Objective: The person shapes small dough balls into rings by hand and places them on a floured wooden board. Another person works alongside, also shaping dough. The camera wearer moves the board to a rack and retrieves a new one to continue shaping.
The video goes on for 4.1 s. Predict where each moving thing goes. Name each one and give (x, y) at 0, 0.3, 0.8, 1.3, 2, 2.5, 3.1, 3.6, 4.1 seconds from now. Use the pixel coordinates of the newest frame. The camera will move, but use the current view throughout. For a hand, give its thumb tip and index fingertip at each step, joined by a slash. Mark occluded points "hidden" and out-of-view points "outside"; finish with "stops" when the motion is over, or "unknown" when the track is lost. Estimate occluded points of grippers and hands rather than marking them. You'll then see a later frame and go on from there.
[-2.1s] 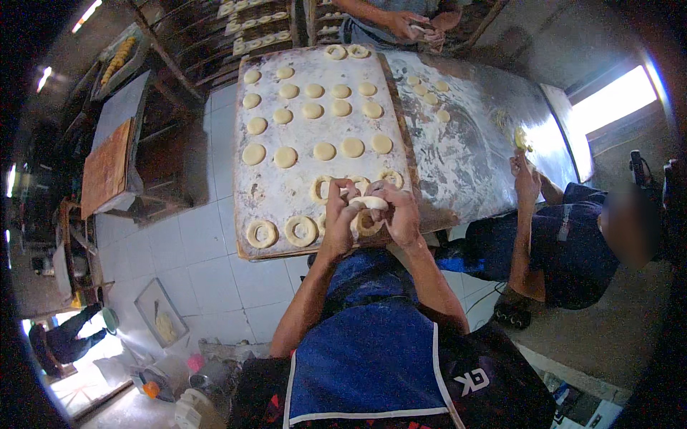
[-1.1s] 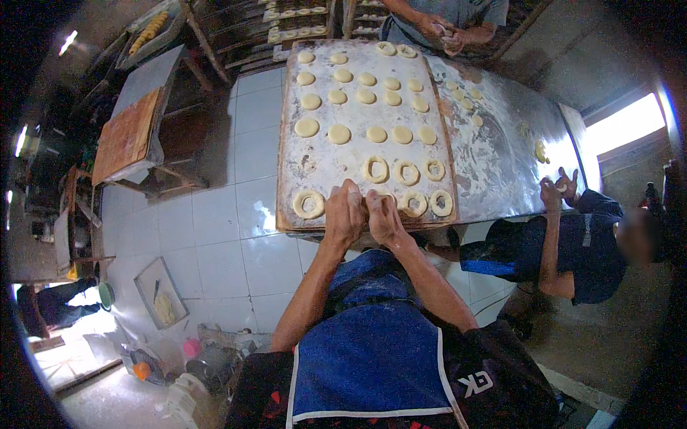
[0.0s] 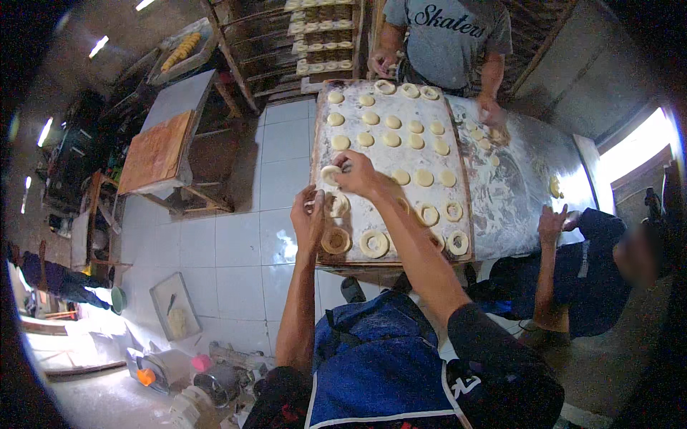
dough piece: (332, 174) (353, 209) (361, 227) (346, 236) (341, 193) (338, 166) (335, 176) (341, 173) (341, 173)
dough piece: (400, 177) (400, 177) (400, 177) (400, 177) (400, 177) (400, 177) (395, 180) (477, 204) (446, 205)
left hand: (322, 194)/(318, 189) (352, 212)/(349, 204) (362, 241)/(350, 213) (320, 221)/(333, 229) (352, 215)/(347, 224) (317, 155)/(321, 168) (330, 172)/(323, 166) (379, 179)/(375, 173) (446, 206)/(444, 200)
right hand: (336, 177)/(338, 167) (358, 216)/(363, 197) (367, 216)/(358, 205) (352, 225)/(350, 219) (356, 224)/(352, 230) (338, 175)/(345, 166) (392, 189)/(397, 181) (475, 206)/(481, 200) (446, 214)/(452, 195)

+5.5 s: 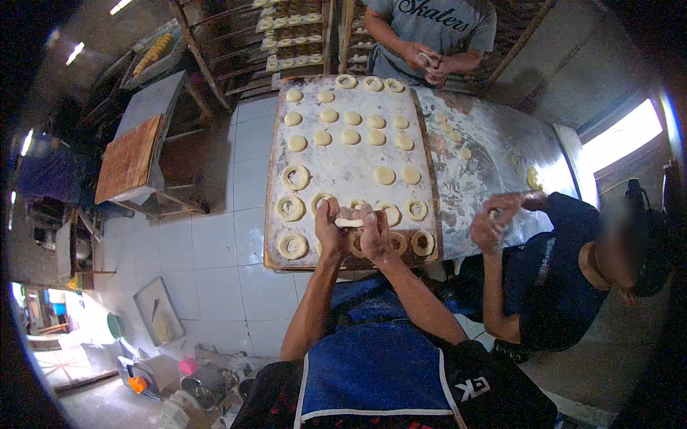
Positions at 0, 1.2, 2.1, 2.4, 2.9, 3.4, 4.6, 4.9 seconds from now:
dough piece: (349, 222) (326, 174) stops
dough piece: (384, 175) (370, 203) (446, 187) (440, 186) (414, 209) (408, 210) (398, 173) (392, 174)
left hand: (315, 201)/(333, 209) (309, 183)/(303, 174) (323, 203)/(320, 192) (400, 201)/(399, 189) (410, 202)/(409, 196) (399, 208)/(392, 195) (377, 151)/(378, 163) (346, 157)/(338, 153)
right hand: (359, 206)/(354, 220) (359, 213)/(368, 188) (449, 188)/(453, 182) (441, 189)/(448, 182) (419, 217)/(427, 192) (410, 204)/(404, 199) (396, 179)/(405, 173) (394, 200)/(410, 181)

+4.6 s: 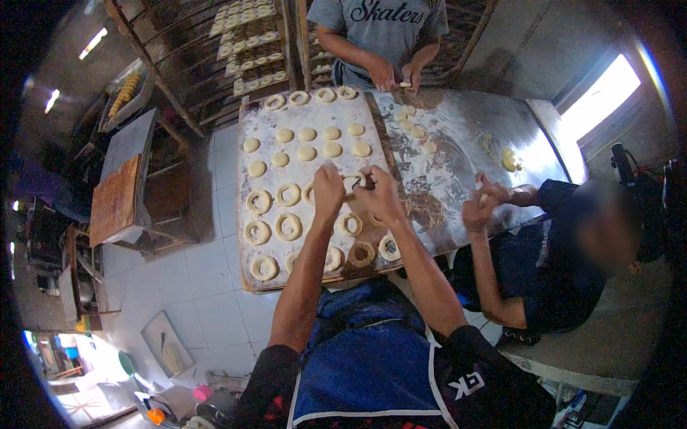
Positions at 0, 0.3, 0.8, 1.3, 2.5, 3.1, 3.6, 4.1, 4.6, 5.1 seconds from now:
dough piece: (332, 149) (332, 149) (335, 152) (344, 229) (424, 232) (428, 206) (396, 218) (370, 218) (371, 207) (371, 196)
dough piece: (306, 153) (306, 153) (302, 157) (298, 233) hidden hidden hidden (422, 212) stops
left hand: (330, 164)/(335, 175) (305, 174)/(298, 171) (308, 156)/(300, 152) (306, 233)/(302, 226) (359, 207)/(352, 180) (429, 211)/(424, 202) (393, 220)/(387, 204) (357, 205)/(361, 212) (355, 202)/(354, 213) (356, 183)/(358, 196)
right hand: (354, 189)/(364, 180) (359, 209)/(374, 187) (333, 150)/(341, 138) (344, 237)/(345, 222) (424, 236)/(427, 224) (430, 213)/(436, 208) (401, 232)/(394, 204) (374, 211)/(376, 201) (370, 211)/(368, 213) (377, 186)/(370, 194)

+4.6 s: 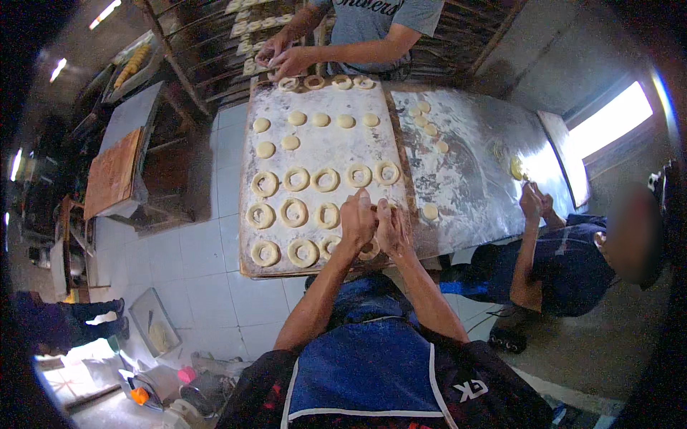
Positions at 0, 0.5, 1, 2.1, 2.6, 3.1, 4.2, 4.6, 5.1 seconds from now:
dough piece: (381, 201) (382, 191) (374, 148) stops
dough piece: (429, 211) (429, 211) (429, 211) (360, 232) (343, 228) (332, 247) (331, 212) (323, 145) (320, 151)
left hand: (366, 193)/(362, 204) (369, 174)/(369, 188) (366, 138)/(359, 140) (354, 231)/(346, 215) (335, 222)/(332, 225) (310, 224)/(318, 235) (318, 190)/(326, 204) (306, 137)/(300, 139) (267, 151)/(259, 148)
right hand: (381, 205)/(377, 206) (390, 180)/(380, 187) (415, 182)/(427, 170) (361, 243)/(362, 216) (354, 219)/(350, 225) (334, 231)/(330, 248) (337, 204)/(337, 208) (331, 155)/(338, 142) (283, 146)/(282, 143)

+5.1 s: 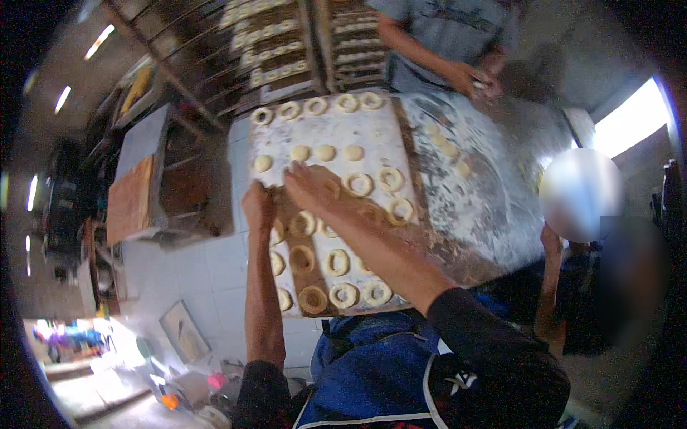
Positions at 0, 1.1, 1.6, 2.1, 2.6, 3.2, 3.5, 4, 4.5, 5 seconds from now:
dough piece: (291, 172) (460, 224) (412, 229) (375, 244) (363, 254) (327, 251) (310, 250) (274, 199) stops
dough ball: (261, 190) hidden (468, 238) (468, 238) (468, 238) (468, 238) (468, 238) hidden hidden hidden
left hand: (273, 190)/(264, 187) (453, 223)/(451, 212) (412, 225)/(410, 227) (374, 253)/(366, 230) (354, 233)/(357, 241) (324, 239)/(326, 250) (301, 230)/(308, 243) (265, 189)/(260, 190) (267, 193)/(260, 192) (265, 213)/(257, 206)
right hand: (288, 184)/(287, 179) (456, 234)/(463, 225) (415, 234)/(427, 212) (391, 231)/(387, 220) (369, 236)/(370, 242) (334, 244)/(342, 251) (319, 223)/(313, 231) (306, 227)/(311, 202) (417, 238)/(419, 228) (455, 167)/(463, 163)

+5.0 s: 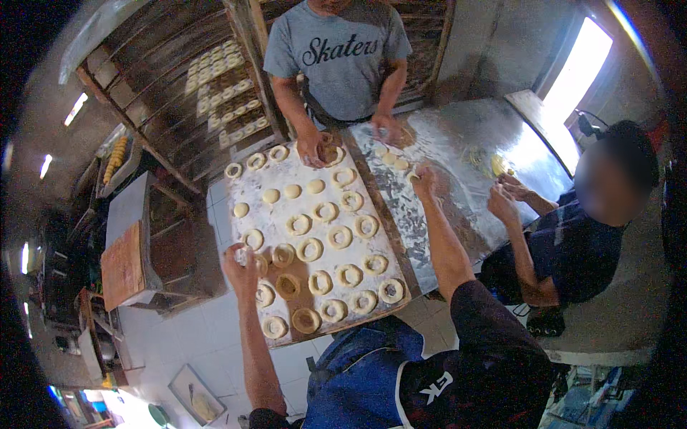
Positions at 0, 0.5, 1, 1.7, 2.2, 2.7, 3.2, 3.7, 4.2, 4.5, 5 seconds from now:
dough piece: (414, 174) (350, 244) (342, 272) (322, 257) (323, 262) (300, 254) (274, 226) stops
dough ball: (270, 195) (270, 195) (270, 195) (270, 195) (270, 195) (270, 195) (270, 195) (269, 206) (381, 279) (428, 230) (407, 234)
dough ball: (240, 209) (240, 209) (240, 209) (240, 209) (240, 209) (240, 209) (240, 209) (234, 212) (335, 237) hidden hidden
left hand: (249, 251)/(241, 246) (348, 246)/(347, 240) (343, 271)/(337, 256) (316, 252)/(320, 258) (301, 253)/(314, 261) (277, 244)/(291, 250) (268, 226)/(260, 223) (244, 212)/(234, 207) (337, 238)/(334, 229) (409, 224)/(410, 211) (407, 234)/(401, 230)
right hand: (413, 180)/(419, 175) (355, 252)/(360, 237) (346, 262)/(335, 249) (326, 257)/(334, 258) (321, 257)/(328, 254) (300, 244)/(302, 249) (290, 212)/(290, 198) (268, 210)/(268, 200) (380, 281)/(380, 267) (422, 237)/(428, 223) (410, 240)/(417, 231)

